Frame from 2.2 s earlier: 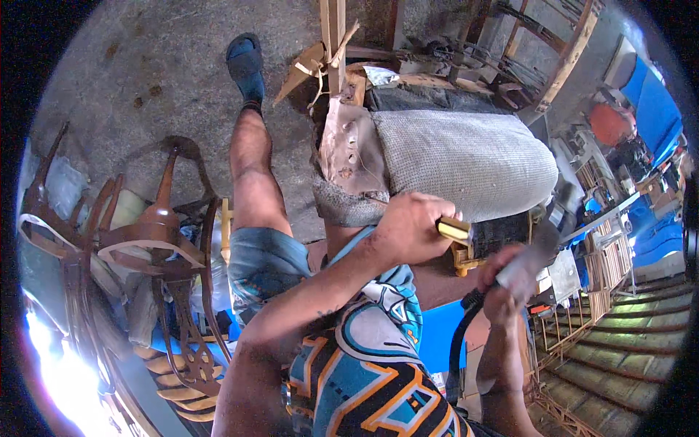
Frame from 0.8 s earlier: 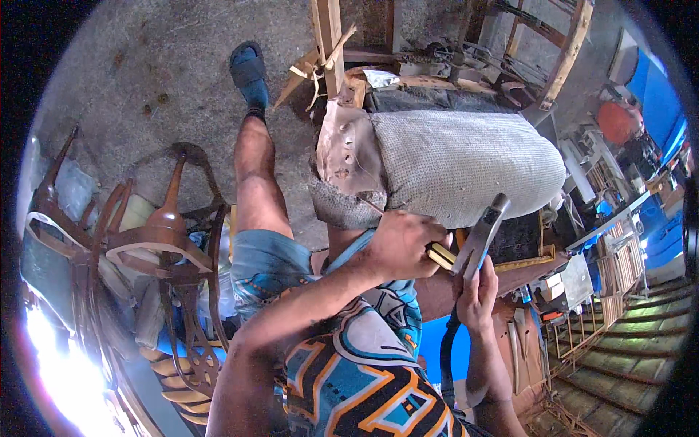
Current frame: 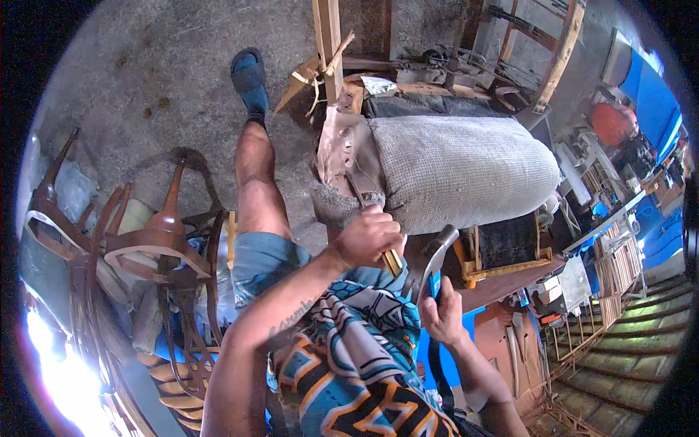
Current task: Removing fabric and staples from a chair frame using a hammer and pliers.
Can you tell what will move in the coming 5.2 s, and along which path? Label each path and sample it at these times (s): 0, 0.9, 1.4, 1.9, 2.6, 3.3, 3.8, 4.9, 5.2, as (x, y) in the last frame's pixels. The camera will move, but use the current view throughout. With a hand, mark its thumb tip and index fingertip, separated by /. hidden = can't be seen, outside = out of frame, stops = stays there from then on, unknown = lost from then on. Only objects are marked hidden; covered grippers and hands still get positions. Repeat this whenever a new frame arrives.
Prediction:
claw hammer with blue and black handle: (434, 284) (328, 256) (359, 298) (315, 194) (319, 186) (321, 183) (321, 180) (330, 178) (272, 174)
screwdriver with yellow and black handle: (374, 227) (347, 235) (410, 290) (413, 235) (388, 236) (381, 225) (381, 226) (383, 224) (386, 197)
left hand: (402, 265)/(398, 251) (366, 256)/(364, 235) (380, 304)/(414, 300) (316, 176)/(313, 168) (319, 168)/(322, 164) (323, 168)/(327, 159) (322, 169)/(323, 158) (334, 171)/(332, 162) (287, 157)/(296, 153)
right hand: (421, 294)/(430, 292) (378, 245)/(348, 249) (421, 260)/(413, 231) (419, 252)/(411, 224) (393, 259)/(387, 223) (389, 255)/(384, 224) (393, 250)/(380, 217) (386, 240)/(385, 220) (370, 225)/(384, 188)

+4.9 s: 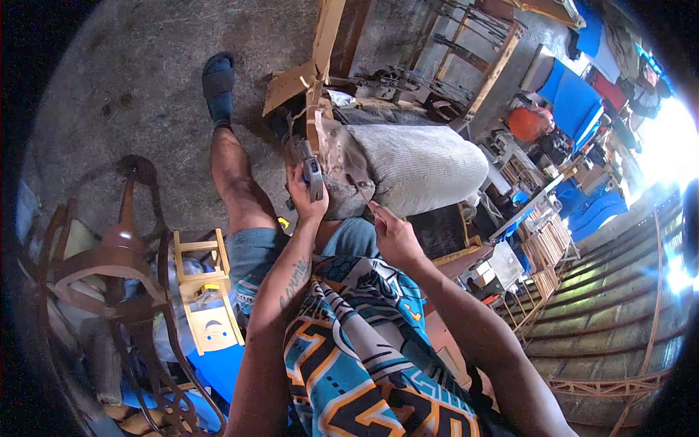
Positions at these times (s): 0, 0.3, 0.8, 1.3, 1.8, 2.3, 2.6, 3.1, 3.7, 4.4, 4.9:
claw hammer with blue and black handle: (311, 177) (297, 160) (435, 168) (507, 145) (498, 171) (447, 129) (428, 119) (407, 122) (431, 116) (450, 153) (462, 163)
screwdriver with yellow and black handle: (374, 208) (387, 180) (405, 152) (422, 125) (387, 133) (344, 133) (348, 133) (348, 142) (395, 230) (399, 210) (398, 213)
left hand: (315, 171)/(313, 162) (319, 145)/(316, 144) (446, 201)/(419, 167) (444, 144)/(431, 123) (410, 113)/(400, 127) (362, 105)/(353, 116) (368, 113)/(359, 122) (369, 131)/(364, 136) (415, 245)/(419, 234) (425, 225)/(419, 216) (429, 220)/(414, 220)
right hand: (379, 220)/(373, 205) (376, 203)/(383, 174) (427, 206)/(418, 196) (484, 152)/(499, 137) (495, 164)/(492, 159) (444, 124)/(440, 123) (422, 115)/(421, 119) (404, 119)/(402, 127) (426, 105)/(418, 114) (443, 152)/(446, 146) (453, 161)/(451, 161)

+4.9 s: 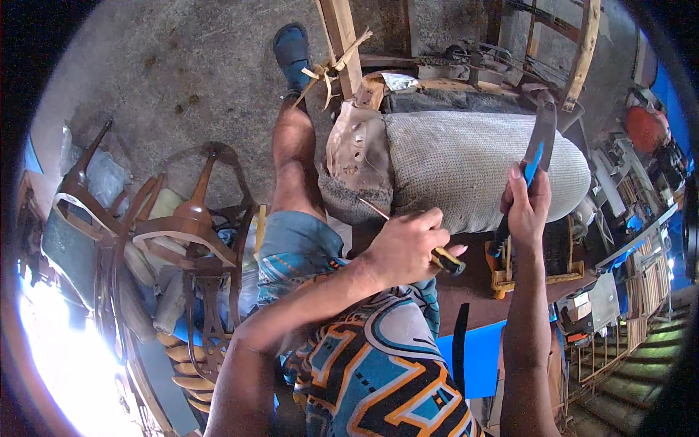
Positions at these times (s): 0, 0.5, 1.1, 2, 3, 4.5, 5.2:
claw hammer with blue and black handle: (529, 173) (542, 298) (528, 278) (418, 285) (469, 272) (393, 292) (358, 305)
screwdriver with yellow and black handle: (413, 236) (418, 206) (398, 238) (382, 228) (373, 254) (362, 236) (359, 243)
left hand: (457, 254)/(435, 249) (448, 210)/(437, 210) (428, 259)/(421, 252) (411, 252)/(402, 246) (402, 283)/(397, 273) (389, 277)/(382, 269) (370, 273)/(356, 267)
right hand: (513, 168)/(513, 169) (498, 298)/(502, 283) (524, 275)/(516, 265) (410, 307)/(439, 296) (453, 279)/(463, 283) (371, 317)/(392, 281) (355, 323)/(369, 295)

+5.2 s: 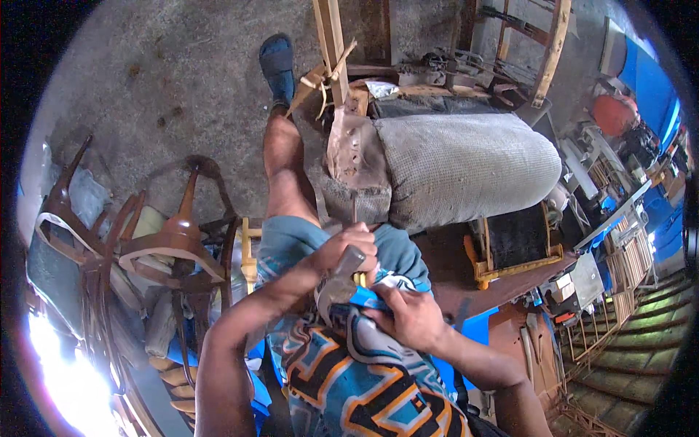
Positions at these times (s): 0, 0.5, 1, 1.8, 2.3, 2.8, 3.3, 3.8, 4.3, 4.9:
claw hammer with blue and black handle: (366, 298) (415, 254) (354, 299) (430, 159) (401, 161) (373, 163) (269, 253) (232, 228) (244, 234) (246, 237)
screwdriver with yellow and black handle: (356, 240) (346, 241) (363, 277) (423, 172) (397, 172) (372, 172) (273, 248) (261, 229) (271, 229) (273, 230)
red-handled pliers: hidden hidden hidden (475, 165) (448, 131) (453, 179) (453, 246) (381, 190) (365, 190) (370, 205)
left hand: (370, 268)/(357, 264) (378, 267)/(363, 253) (375, 300)/(366, 295) (428, 171)/(432, 153) (364, 128)/(353, 85) (378, 165)/(371, 148) (289, 243)/(283, 233) (276, 244)/(275, 237) (288, 238)/(286, 233) (288, 240)/(287, 233)
right hand: (366, 316)/(376, 287) (411, 273)/(412, 248) (373, 287)/(368, 268) (416, 213)/(415, 212) (430, 120)/(432, 124) (435, 172)/(433, 172) (429, 236)/(427, 219) (389, 216)/(394, 200) (379, 217)/(383, 212) (374, 223)/(378, 210)

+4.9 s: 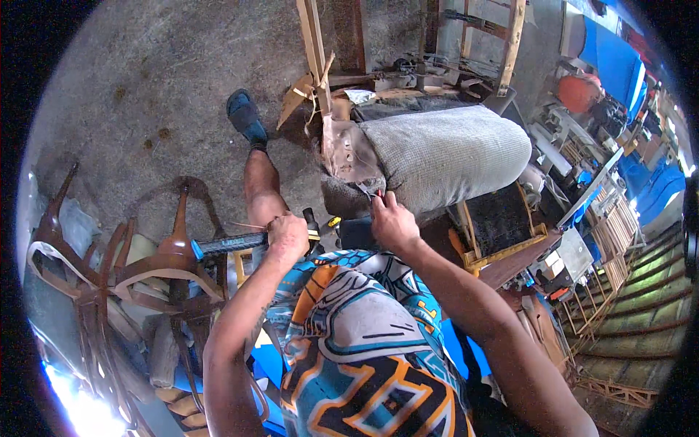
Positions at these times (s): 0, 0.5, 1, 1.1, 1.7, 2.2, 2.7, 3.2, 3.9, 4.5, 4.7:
claw hammer with blue and black handle: (257, 239) (254, 244) (258, 246) (258, 251) (261, 243) (253, 250) (264, 253) (267, 252) (271, 249) (263, 244) (259, 242)
red-handled pliers: (374, 196) (387, 171) (385, 164) (389, 162) (385, 191) (375, 206) (388, 171) (379, 193) (384, 209) (399, 179) (389, 192)
right hand: (377, 215)/(379, 203) (406, 194)/(399, 170) (422, 171)/(396, 164) (429, 169)/(400, 169) (381, 198)/(396, 209) (367, 206)/(359, 221) (407, 191)/(394, 168) (376, 200)/(393, 208) (363, 227)/(368, 222) (402, 206)/(402, 188) (389, 201)/(399, 204)

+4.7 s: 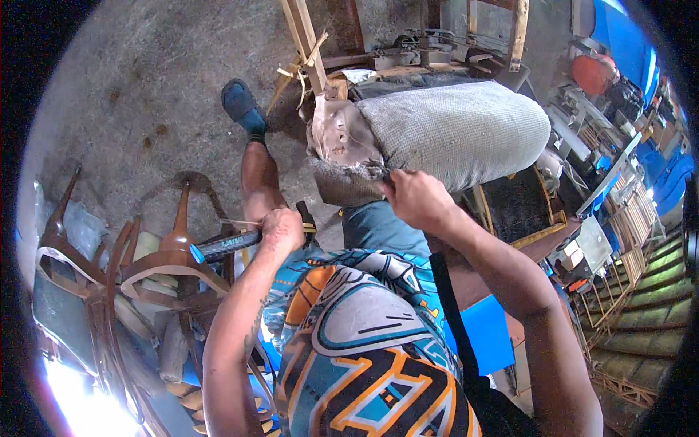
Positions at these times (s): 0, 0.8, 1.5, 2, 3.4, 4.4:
claw hammer with blue and black handle: (253, 237) (259, 245) (263, 243) (265, 243) (241, 214) (244, 206)
screwdriver with yellow and black handle: (273, 225) (279, 232) (282, 227) (285, 227) (254, 205) (257, 196)
red-handled pliers: (387, 177) (379, 159) (382, 155) (371, 171) (368, 168) (370, 195)
left hand: (294, 234)/(291, 227) (303, 238)/(300, 232) (300, 229)/(297, 225) (301, 230)/(299, 224) (269, 200)/(262, 181) (272, 194)/(266, 171)
right hand: (389, 188)/(402, 191) (409, 175)/(407, 171) (418, 171)/(416, 169) (373, 184)/(397, 183) (396, 187)/(399, 184) (368, 188)/(370, 208)

